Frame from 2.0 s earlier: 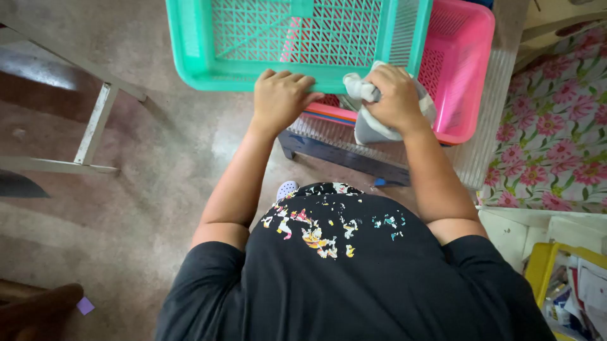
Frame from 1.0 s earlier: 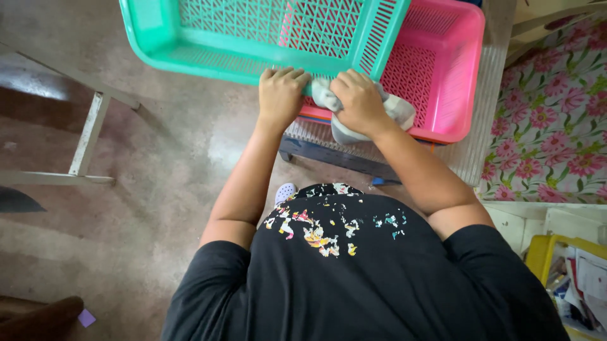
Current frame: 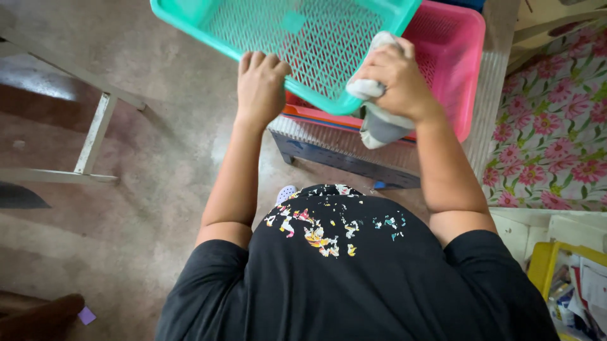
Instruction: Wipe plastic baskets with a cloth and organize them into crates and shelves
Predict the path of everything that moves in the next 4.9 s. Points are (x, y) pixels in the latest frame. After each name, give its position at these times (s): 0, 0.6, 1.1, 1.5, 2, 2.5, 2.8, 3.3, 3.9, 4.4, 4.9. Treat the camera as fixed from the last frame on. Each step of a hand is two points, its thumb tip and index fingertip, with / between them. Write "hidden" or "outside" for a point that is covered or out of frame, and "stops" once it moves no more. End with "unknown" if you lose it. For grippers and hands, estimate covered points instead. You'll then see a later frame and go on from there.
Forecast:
mint green plastic basket: (292, 24) (296, 39) (298, 37) outside outside outside outside outside outside (400, 7) (402, 3)
gray and white cloth: (384, 95) (386, 102) (394, 109) (419, 97) (401, 87) (440, 11) (390, 27) (406, 64) (385, 3) (394, 61) (373, 25)
left hand: (276, 80)/(287, 76) (328, 97)/(332, 91) (274, 88)/(280, 94) (317, 70)/(324, 65) (324, 63)/(325, 66) (327, 58)/(325, 60) (338, 90)/(339, 48) (357, 93)/(352, 64) (362, 91)/(358, 65) (359, 103)/(354, 68) (353, 71)/(351, 76)
right hand: (356, 88)/(354, 84) (397, 93)/(370, 68) (349, 118)/(349, 109) (383, 96)/(381, 88) (385, 58)/(401, 46) outside outside (424, 23)/(425, 1) outside (386, 47)/(369, 49) (335, 34)/(328, 35)

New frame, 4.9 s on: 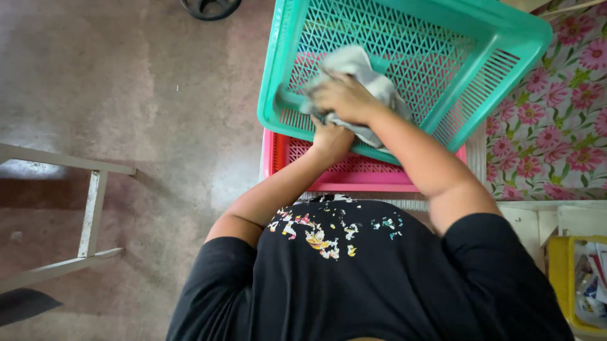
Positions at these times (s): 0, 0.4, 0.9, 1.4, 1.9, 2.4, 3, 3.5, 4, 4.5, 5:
mint green plastic basket: (381, 64) (383, 63) (383, 62) (380, 58) (378, 62) (373, 72) (379, 104) (368, 101) (399, 66) (397, 40) outside
gray and white cloth: (358, 93) (414, 87) (409, 90) (396, 91) (378, 122) (380, 156) (413, 159) (442, 151) stops
left hand: (347, 133)/(346, 136) (349, 139)/(354, 120) (347, 139)/(355, 118) (346, 151)/(344, 124) (335, 133)/(341, 125) (345, 140)/(344, 147) (376, 104)/(344, 110) (326, 101)/(327, 89) (316, 58)/(318, 43) (368, 101)/(392, 75) (364, 93)/(375, 68)
right hand: (324, 105)/(316, 106) (422, 52)/(437, 16) (429, 51)/(444, 14) (395, 77)/(393, 46) (376, 111)/(367, 93) (361, 182)/(361, 166) (401, 132)/(394, 121) (412, 113)/(399, 118) (429, 104)/(422, 96) (418, 92)/(440, 98) (393, 127)/(450, 90)

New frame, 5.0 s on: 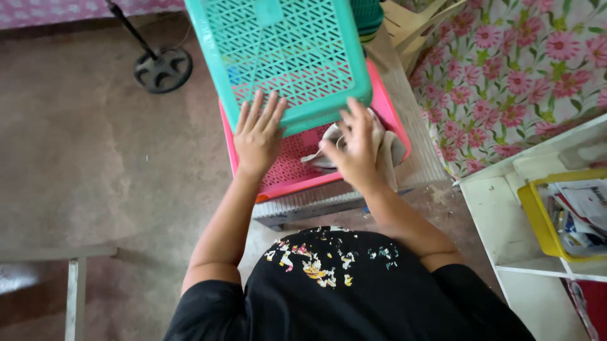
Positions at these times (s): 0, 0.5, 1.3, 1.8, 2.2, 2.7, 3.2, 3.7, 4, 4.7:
mint green plastic basket: (275, 33) (253, 13) outside outside (539, 123) outside outside outside outside outside
left hand: (286, 123)/(285, 99) (276, 120)/(272, 98) (272, 104)/(274, 90) (312, 106)/(318, 97) (457, 180)/(481, 173) outside outside outside outside outside
right hand: (320, 145)/(353, 101) (330, 101)/(329, 74) (331, 80)/(327, 73) (395, 114)/(391, 105) (558, 232)/(575, 223) outside outside outside outside unknown

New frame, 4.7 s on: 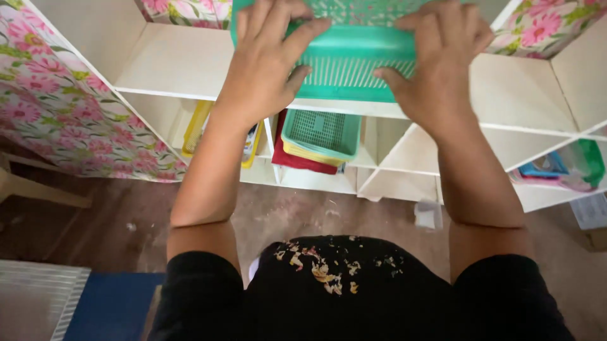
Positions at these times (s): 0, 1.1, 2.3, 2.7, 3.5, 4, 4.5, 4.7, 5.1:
mint green plastic basket: (351, 43) outside outside outside outside stops
left hand: (305, 71)/(323, 21) outside unknown
right hand: (369, 73)/(402, 25) outside outside outside (329, 27)/outside (329, 37)/outside (323, 57)/outside (313, 68)/(322, 6) (220, 153)/(195, 97)

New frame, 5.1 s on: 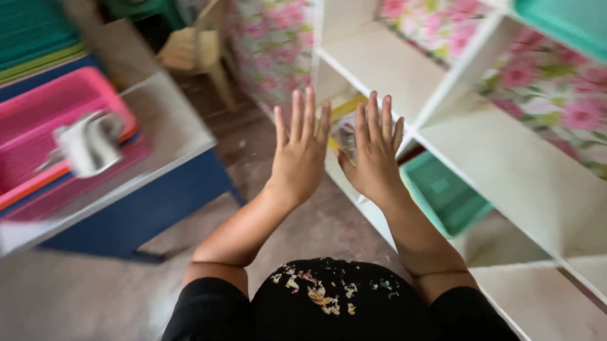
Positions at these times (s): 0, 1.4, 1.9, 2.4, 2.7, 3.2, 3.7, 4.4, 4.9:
gray and white cloth: (87, 142) (87, 142) (87, 142) (116, 137) (116, 141) (124, 137) (119, 133) outside hidden
pink plastic basket: (43, 137) (43, 137) (43, 137) (43, 137) (43, 137) (43, 137) (46, 132) outside outside
left hand: (319, 161)/(328, 106) (16, 158)/outside (40, 146)/outside (114, 186)/(115, 167) (110, 181)/(114, 182) (97, 179)/(102, 175) (86, 175)/(95, 168) outside outside
right hand: (337, 156)/(359, 106) (49, 134)/(16, 77) (78, 137)/(61, 103) (111, 160)/(109, 141) (117, 179)/(113, 159) (133, 167)/(129, 161) (130, 161)/(126, 157) (19, 70)/(15, 73) unknown

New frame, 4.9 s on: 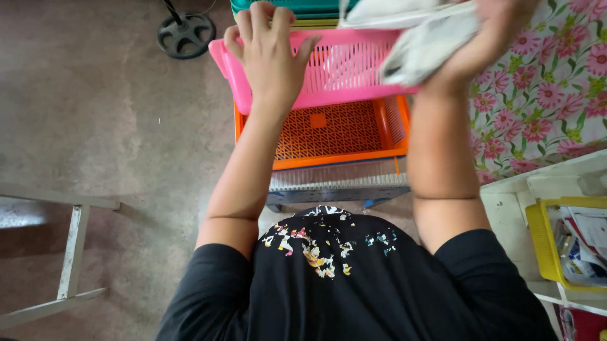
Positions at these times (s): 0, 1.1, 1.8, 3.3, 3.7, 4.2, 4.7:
gray and white cloth: hidden (489, 44) (369, 85) (370, 100) (363, 76) (378, 111) (375, 94)
pink plastic basket: (327, 68) (335, 58) stops
left hand: (321, 35)/(290, 30) (338, 76)/(295, 4) (330, 84)/(298, 14) (327, 83)/(293, 2) (323, 82)/(296, 11) (324, 87)/(297, 14) (323, 87)/(295, 12)

